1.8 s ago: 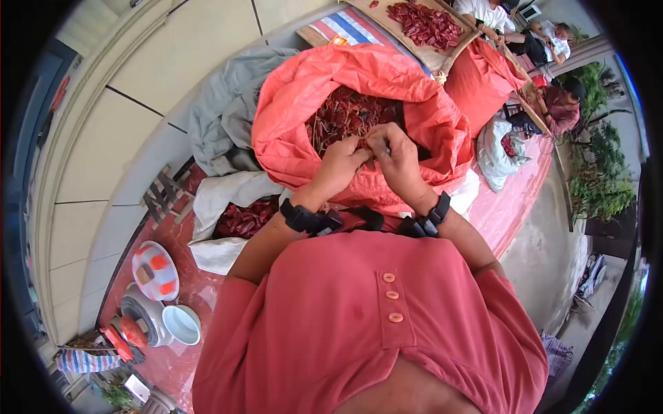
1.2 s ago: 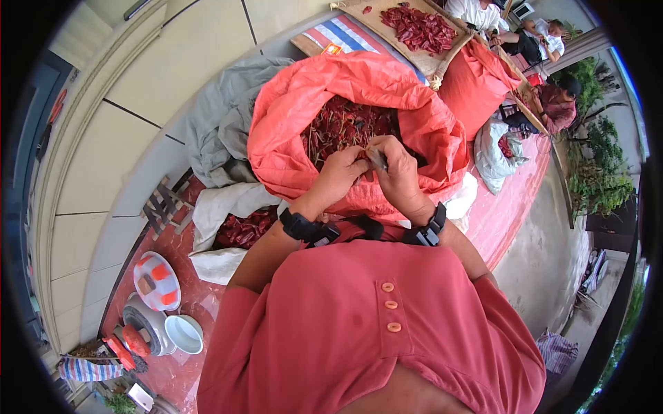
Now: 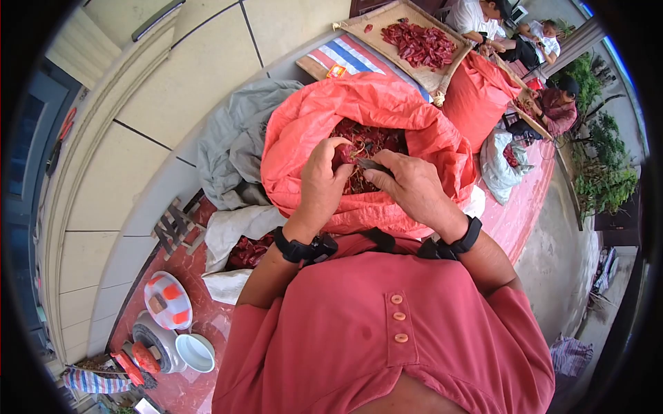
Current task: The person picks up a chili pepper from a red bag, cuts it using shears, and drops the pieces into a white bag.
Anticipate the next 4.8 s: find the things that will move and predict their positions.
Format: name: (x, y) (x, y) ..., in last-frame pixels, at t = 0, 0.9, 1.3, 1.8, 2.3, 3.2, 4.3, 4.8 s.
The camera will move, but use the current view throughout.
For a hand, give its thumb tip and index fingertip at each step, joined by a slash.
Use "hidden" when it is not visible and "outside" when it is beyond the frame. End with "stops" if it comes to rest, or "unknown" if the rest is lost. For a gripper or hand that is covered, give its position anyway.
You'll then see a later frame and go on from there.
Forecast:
small shears with blue handle: (373, 166) (389, 186) (389, 196) (400, 184) (385, 174) (403, 213) (399, 207) (391, 200)
dried red chili pepper: (344, 154) (359, 150) (360, 152) (362, 167) (355, 170) (366, 190) (376, 193) (372, 195)
left hand: (348, 165)/(344, 143) (356, 157)/(354, 144) (354, 164)/(354, 148) (362, 171)/(357, 165) (355, 175)/(358, 168) (367, 197)/(361, 185) (374, 204)/(377, 193) (373, 203)/(378, 200)
right hand: (370, 174)/(381, 170) (372, 155)/(371, 170) (373, 154)/(370, 170) (377, 168)/(379, 182) (378, 185)/(382, 182) (385, 197)/(387, 213) (403, 187)/(397, 216) (389, 204)/(385, 206)

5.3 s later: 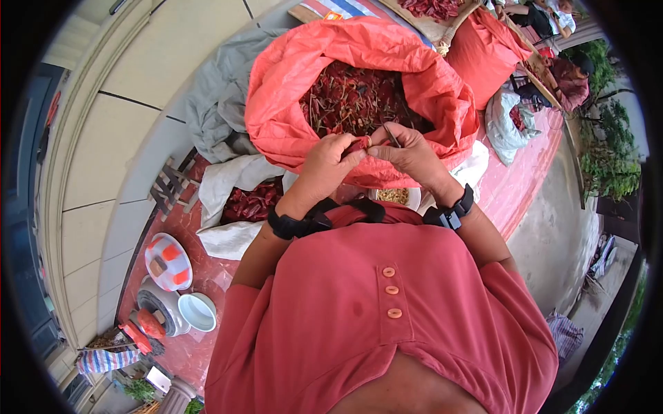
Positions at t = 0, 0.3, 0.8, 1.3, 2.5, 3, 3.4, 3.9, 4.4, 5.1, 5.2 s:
small shears with blue handle: (393, 138) (373, 158) (446, 143) (436, 201) (375, 79) (361, 106) (372, 77) (364, 82) (363, 93) (401, 82) (402, 85)
dried red chili pepper: (358, 145) (352, 143) (300, 178) hidden hidden hidden hidden hidden hidden hidden hidden
short dark red chili pepper: hidden hidden hidden hidden (337, 79) (331, 84) (342, 76) (346, 81) (349, 95) (347, 106) (337, 110)
left hand: (361, 154)/(356, 144) (361, 151)/(357, 151) (309, 188)/(310, 181) (289, 204)/(286, 198) (334, 87)/(336, 82) (329, 87)/(330, 83) (338, 80)/(337, 76) (339, 83)/(340, 77) (342, 96)/(335, 80) (345, 110)/(345, 101) (334, 115)/(336, 107)
right hand: (372, 152)/(370, 147) (364, 146)/(364, 145) (427, 142)/(427, 140) (428, 207)/(428, 205) (352, 84)/(354, 77) (343, 82)/(347, 96) (373, 85)/(381, 83) (368, 91)/(375, 86) (364, 101)/(370, 99) (407, 75)/(400, 93) (406, 84)/(400, 97)

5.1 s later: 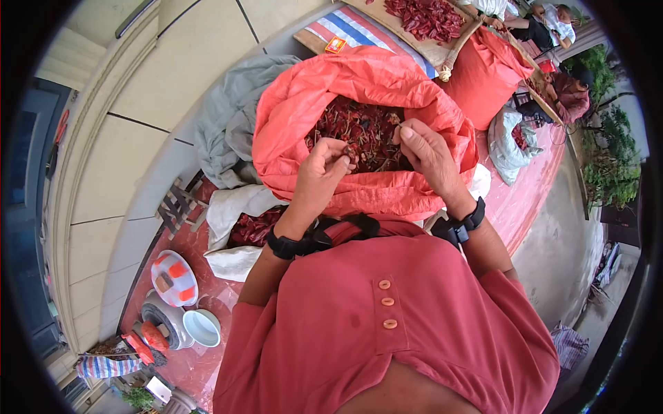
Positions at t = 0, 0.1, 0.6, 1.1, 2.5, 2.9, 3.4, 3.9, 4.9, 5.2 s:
small shears with blue handle: (400, 135) (401, 137) (433, 228) hidden (425, 167) (420, 146) (384, 151) (406, 149) (386, 169) (426, 167)
slender red chili pepper: hidden hidden hidden hidden (385, 164) (379, 152) (366, 141) (382, 160) (361, 164) (338, 180)
left hand: (347, 159)/(347, 150) (336, 164)/(338, 155) (272, 232)/(269, 221) (337, 169)/(334, 162) (361, 155)/(367, 156) (350, 164)/(348, 121) (374, 153)/(375, 153) (383, 173)/(377, 168) (367, 170)/(371, 173) (349, 189)/(351, 197)
right hand: (406, 129)/(399, 145) (405, 137)/(399, 148) (436, 232)/(435, 237) (418, 236)/(417, 229) (411, 156)/(411, 158) (400, 145)/(401, 146) (373, 149)/(374, 137) (388, 149)/(390, 153) (377, 154)/(377, 153) (415, 156)/(413, 152)

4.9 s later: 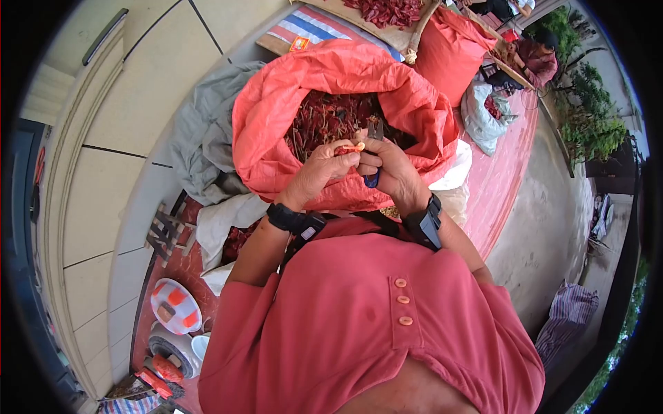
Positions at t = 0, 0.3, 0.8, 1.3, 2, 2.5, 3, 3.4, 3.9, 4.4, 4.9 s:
small shears with blue handle: (373, 151) (412, 141) (425, 213) (421, 221) (432, 220) (444, 219) (383, 117) (365, 137) (417, 136) (405, 132) (386, 131)
slender red chili pepper: (347, 150) (327, 169) hidden hidden hidden hidden hidden hidden hidden hidden hidden
dried red chili pepper: hidden hidden hidden hidden hidden (336, 112) (353, 126) (354, 132) (381, 133) (366, 135) (357, 136)
left hand: (355, 155)/(359, 157) (340, 176)/(343, 183) (270, 244)/(262, 231) (299, 230)/(299, 219) (334, 131)/(334, 123) (343, 118)/(335, 105) (365, 136)/(355, 119) (366, 137)/(364, 133) (395, 137)/(397, 136) (377, 137)/(380, 144) (362, 136)/(364, 139)
right hand: (362, 138)/(361, 137) (400, 133)/(397, 129) (419, 214)/(419, 210) (416, 218)/(421, 215) (412, 229)/(413, 229) (438, 221)/(436, 219) (367, 126)/(365, 125) (371, 137)/(367, 128) (399, 125)/(396, 127) (383, 125)/(382, 126) (371, 135)/(374, 127)

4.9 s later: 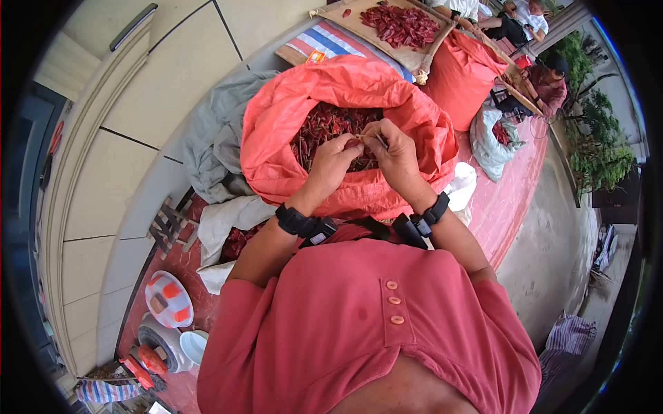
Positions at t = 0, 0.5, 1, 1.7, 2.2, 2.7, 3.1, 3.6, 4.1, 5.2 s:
small shears with blue handle: (381, 141) (440, 199) (421, 225) hidden hidden hidden hidden hidden hidden (387, 153)
dried red chili pepper: (353, 144) (280, 214) hidden hidden hidden hidden hidden hidden hidden hidden
left hand: (359, 145)/(361, 148) (285, 218)/(283, 217) (293, 211)/(289, 214) (287, 152)/(282, 156) (292, 159)/(295, 130) (306, 143)/(316, 118) (351, 137)/(357, 132) (357, 134)/(362, 124) (318, 129)/(314, 120) (378, 151)/(380, 143)
right hand: (367, 144)/(369, 136) (428, 201)/(427, 198) (416, 230)/(412, 226) (421, 254)/(417, 252) (420, 256)/(417, 256) (421, 268)/(417, 265) (420, 265)/(417, 262) (425, 280)/(426, 277) (442, 260)/(440, 258) (380, 148)/(385, 143)

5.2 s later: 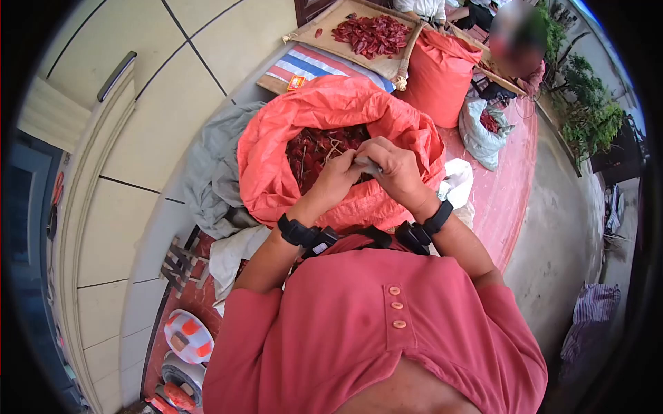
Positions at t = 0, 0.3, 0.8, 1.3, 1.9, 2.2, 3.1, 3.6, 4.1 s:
small shears with blue handle: (370, 167) (396, 165) (388, 174) (403, 174) (427, 234) (438, 228) (376, 150) (378, 173) (388, 174)
dried red chili pepper: (355, 160) (366, 175) (362, 180) (350, 194) hidden hidden hidden hidden hidden
red chili pepper with long stem: hidden hidden hidden hidden (324, 157) (321, 149) (341, 142) (364, 165) (359, 177)
left hand: (362, 166)/(364, 158) (366, 183)/(366, 176) (365, 190)/(365, 189) (358, 199)/(355, 194) (334, 158)/(323, 157) (333, 147)/(325, 147) (359, 140)/(359, 141) (373, 172)/(370, 165) (366, 190)/(363, 187)
right hand: (362, 164)/(366, 158) (375, 166)/(377, 171) (377, 165)/(374, 170) (386, 172)/(386, 177) (420, 237)/(417, 235) (427, 228)/(423, 227) (358, 157)/(360, 156) (372, 168)/(372, 160) (376, 164)/(378, 168)

